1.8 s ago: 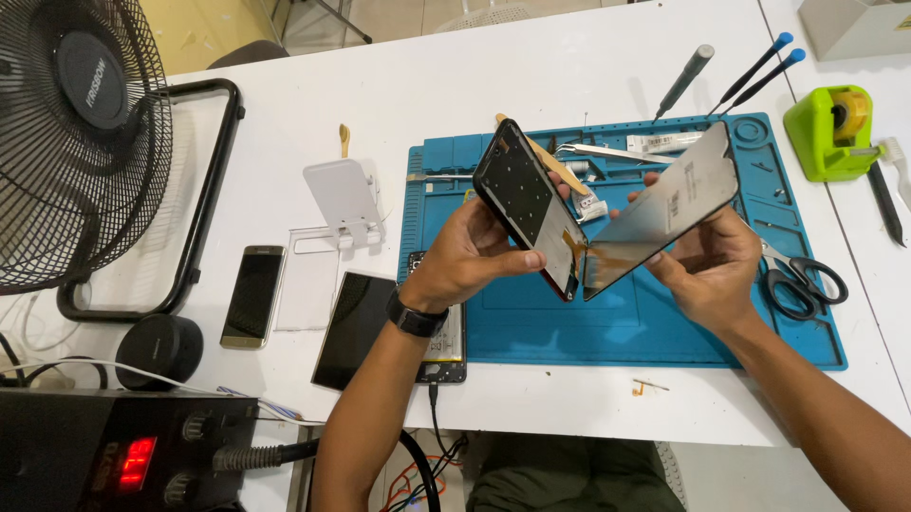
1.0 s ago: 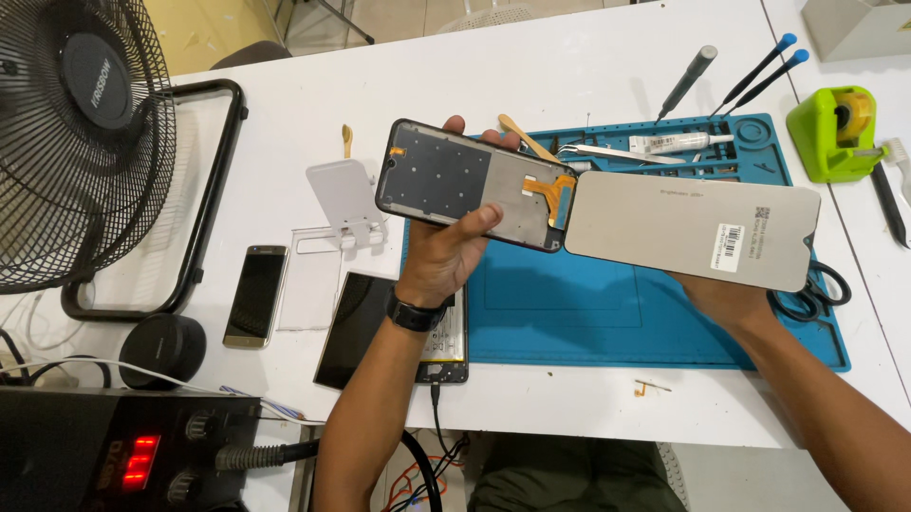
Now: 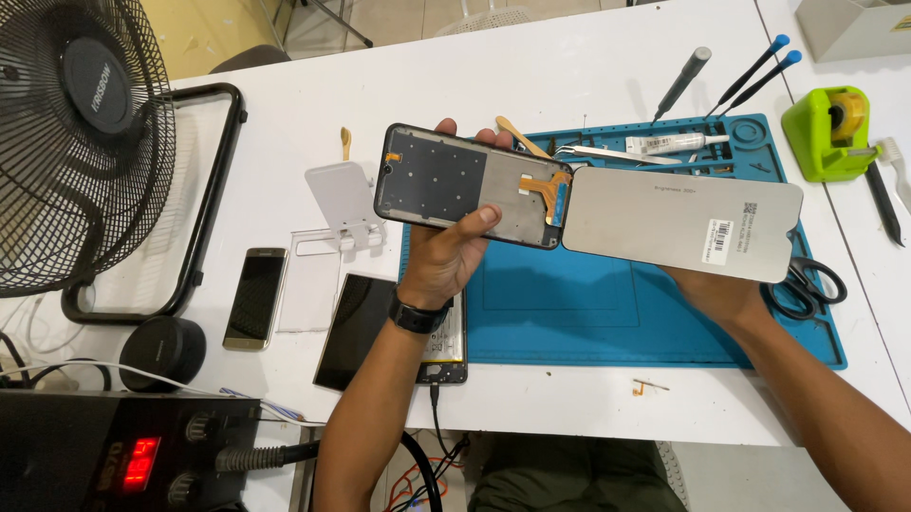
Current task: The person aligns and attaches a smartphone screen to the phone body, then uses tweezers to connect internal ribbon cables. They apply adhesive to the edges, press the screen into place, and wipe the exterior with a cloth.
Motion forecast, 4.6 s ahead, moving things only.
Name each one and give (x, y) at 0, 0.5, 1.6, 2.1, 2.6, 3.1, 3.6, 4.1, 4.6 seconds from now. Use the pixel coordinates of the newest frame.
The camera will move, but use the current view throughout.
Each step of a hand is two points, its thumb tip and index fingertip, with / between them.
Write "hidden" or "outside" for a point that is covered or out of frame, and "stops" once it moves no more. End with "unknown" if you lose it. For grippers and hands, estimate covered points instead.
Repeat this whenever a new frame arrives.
black phone body frame: (474, 186) (516, 206) (558, 242) (569, 253) (559, 277) (572, 295) (570, 303) (596, 292) (596, 292)
phone screen panel with silver back: (682, 223) (669, 203) (564, 238) (569, 250) (560, 274) (572, 292) (570, 300) (596, 289) (596, 289)
teal suction cup: hidden hidden (586, 253) (576, 268) (560, 285) (563, 306) (574, 298) stops
left hand: (491, 208)/(452, 128) (556, 247)/(513, 153) (588, 251)/(595, 203) (567, 237)/(563, 194) (559, 236)/(571, 216) (603, 264)/(617, 242) (510, 205)/(525, 178) (470, 177)/(476, 177) (481, 189)/(482, 184)
right hand: (651, 248)/(685, 188) (646, 242)/(666, 217) (597, 276)/(604, 233) (611, 251)/(602, 221) (629, 224)/(626, 184) (645, 196)/(643, 198) (597, 289)/(589, 243) (596, 327)/(580, 231) (597, 306)/(587, 232)

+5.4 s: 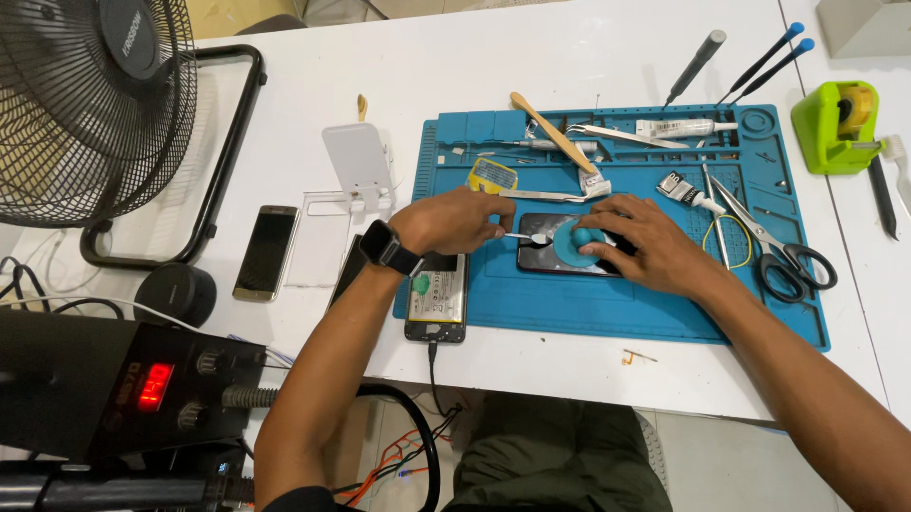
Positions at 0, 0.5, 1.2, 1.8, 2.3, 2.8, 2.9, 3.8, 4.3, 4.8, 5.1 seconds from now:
teal suction cup: (578, 242) (576, 246) (620, 223) (594, 242) (604, 244) (599, 244) (601, 241) (600, 240) (600, 240) (598, 244) (593, 241)
thin metal pry tool: (495, 233) (493, 237) (491, 174) stops
small black and white glue tube: (679, 189) (679, 189) (679, 189) (679, 189) (681, 189) (684, 171) (689, 163) (633, 200) (661, 178) (708, 142) (713, 185)
white glue tube cap: (710, 205) (710, 205) (710, 205) (710, 205) hidden hidden hidden (596, 199) (555, 175) (595, 223) (585, 220)
left hand: (501, 229)/(501, 233) (499, 232)/(502, 234) (493, 176)/(498, 178) (597, 244)/(608, 220) (601, 242)/(606, 232) (599, 275)/(617, 232) (604, 272)/(618, 215) (595, 197)/(593, 205) (581, 172)/(536, 201) (610, 254)/(586, 236) (602, 254)/(580, 233)
right hand: (582, 247)/(573, 226) (584, 245)/(574, 227) (612, 223)/(615, 206) (605, 247)/(605, 229) (682, 192)/(685, 170) (673, 186)/(670, 133) (669, 176)/(673, 144) (632, 215)/(638, 178) (663, 193)/(658, 165) (699, 158)/(708, 137) (713, 194)/(717, 193)

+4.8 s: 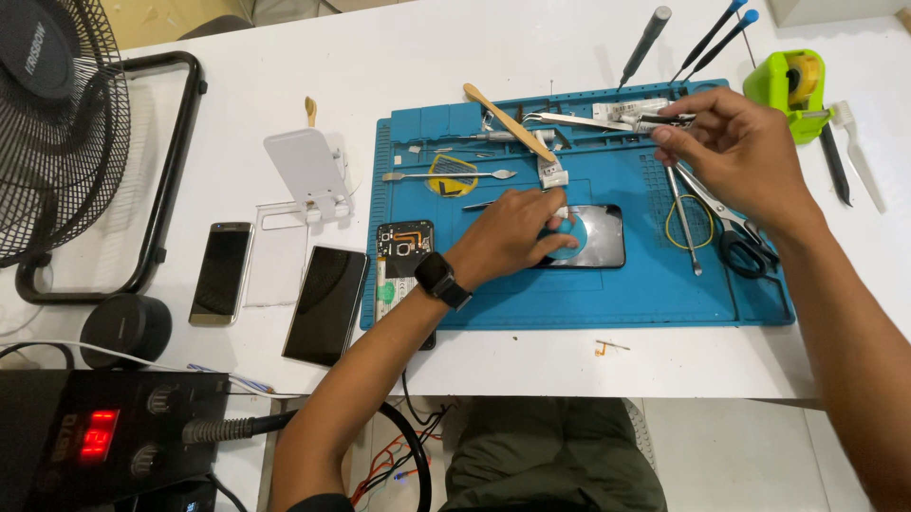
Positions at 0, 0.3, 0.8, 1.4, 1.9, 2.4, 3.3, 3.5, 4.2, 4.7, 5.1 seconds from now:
phone screen panel with silver back: (557, 236) (557, 236) (536, 227) (528, 212) (518, 208) stops
teal suction cup: (562, 235) (556, 232) (538, 225) (523, 211) (510, 208) stops
small black and white glue tube: (663, 121) (673, 163) (643, 197) (627, 199) (620, 201) (620, 203) (623, 203) (625, 203) (628, 205) (630, 207) (631, 212)
white glue tube cap: (559, 212) (550, 208) (523, 198) (487, 176) (471, 169) stops
left hand: (575, 244)/(550, 227) (568, 244)/(544, 224) (546, 238)/(524, 213) (527, 220)/(484, 202) (510, 214)/(470, 200) (505, 212)/(466, 200) (506, 213)/(470, 201) stops
right hand: (655, 139)/(662, 117) (672, 174)/(677, 172) (641, 209)/(638, 197) (624, 209)/(626, 201) (619, 207)/(622, 200) (620, 207)/(623, 202) (623, 204)/(628, 202) (625, 204)/(629, 202) (629, 205)/(634, 203) stops

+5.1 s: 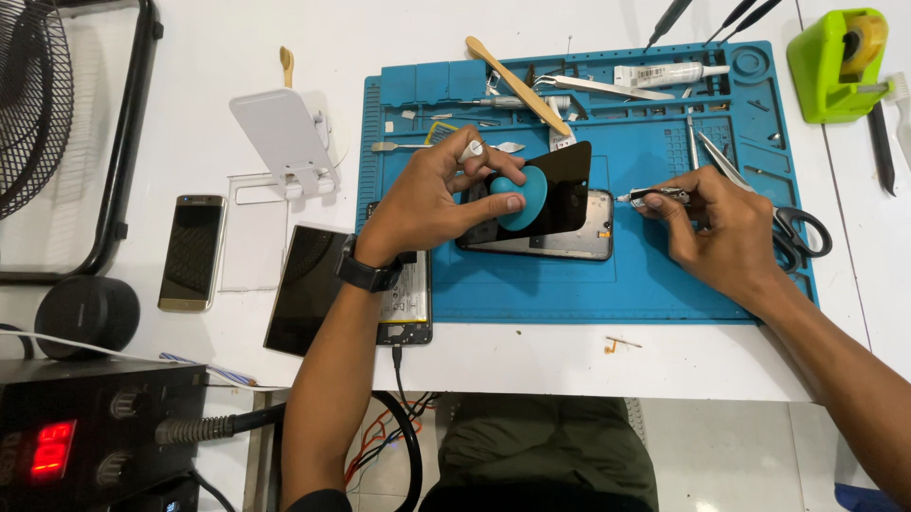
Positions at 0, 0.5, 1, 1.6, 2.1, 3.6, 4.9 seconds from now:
phone screen panel with silver back: (527, 196) (527, 196) (529, 196) (528, 197) (529, 197) (437, 155) (437, 156)
small black and white glue tube: (656, 198) (656, 203) (657, 228) (656, 232) (655, 236) (499, 218) (514, 226)
white glue tube cap: (473, 148) (473, 147) (475, 149) (474, 150) (474, 149) (379, 134) (380, 135)
left hand: (517, 200)/(480, 185) (515, 199)/(486, 184) (517, 201)/(472, 184) (515, 201)/(476, 185) (517, 201)/(485, 185) (423, 189)/(379, 169) (428, 191)/(389, 168)
right hand: (652, 196)/(659, 192) (649, 204)/(658, 200) (649, 239)/(655, 227) (651, 244)/(653, 227) (649, 250)/(649, 237) (488, 229)/(497, 218) (506, 236)/(511, 227)

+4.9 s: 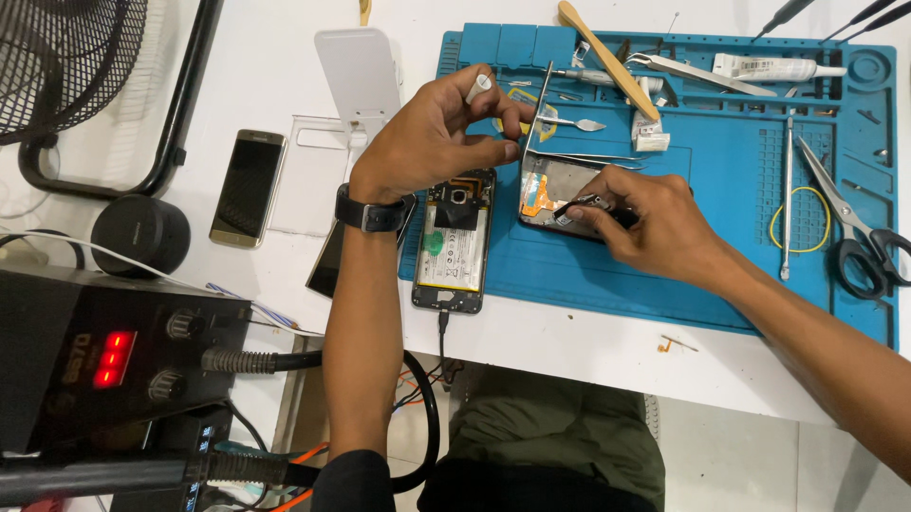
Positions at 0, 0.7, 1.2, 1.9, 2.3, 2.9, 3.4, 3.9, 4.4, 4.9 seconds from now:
small black and white glue tube: (587, 206) (611, 212) (632, 218) (663, 228) (684, 228) (692, 179) (581, 153) (581, 154) (601, 156) (617, 159)
right hand: (576, 215)/(583, 207) (599, 220)/(609, 211) (622, 227)/(631, 213) (656, 236)/(674, 226) (681, 234)/(693, 224) (684, 191)/(698, 176) (569, 160)/(578, 149) (571, 158)/(580, 153) (592, 161)/(600, 153) (606, 163)/(617, 156)

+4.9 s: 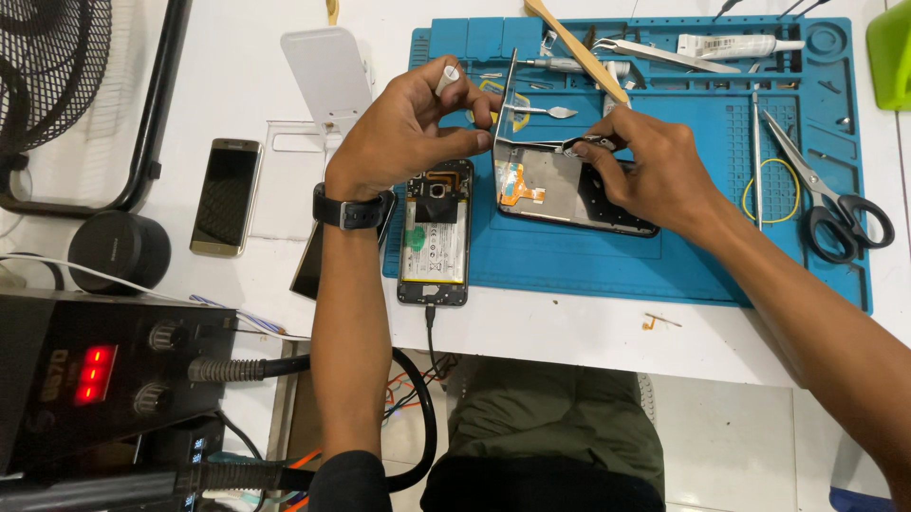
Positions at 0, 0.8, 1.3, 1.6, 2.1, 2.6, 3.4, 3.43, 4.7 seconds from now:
small black and white glue tube: (592, 144) (620, 146) (630, 149) (641, 149) (653, 151) (664, 152) (679, 155) (679, 155) (700, 157)
right hand: (583, 148)/(592, 140) (607, 151)/(624, 140) (621, 153)/(631, 143) (628, 153)/(646, 143) (640, 155)/(658, 145) (654, 156)/(667, 145) (667, 158)/(687, 149) (668, 158)/(687, 149) (686, 163)/(704, 152)

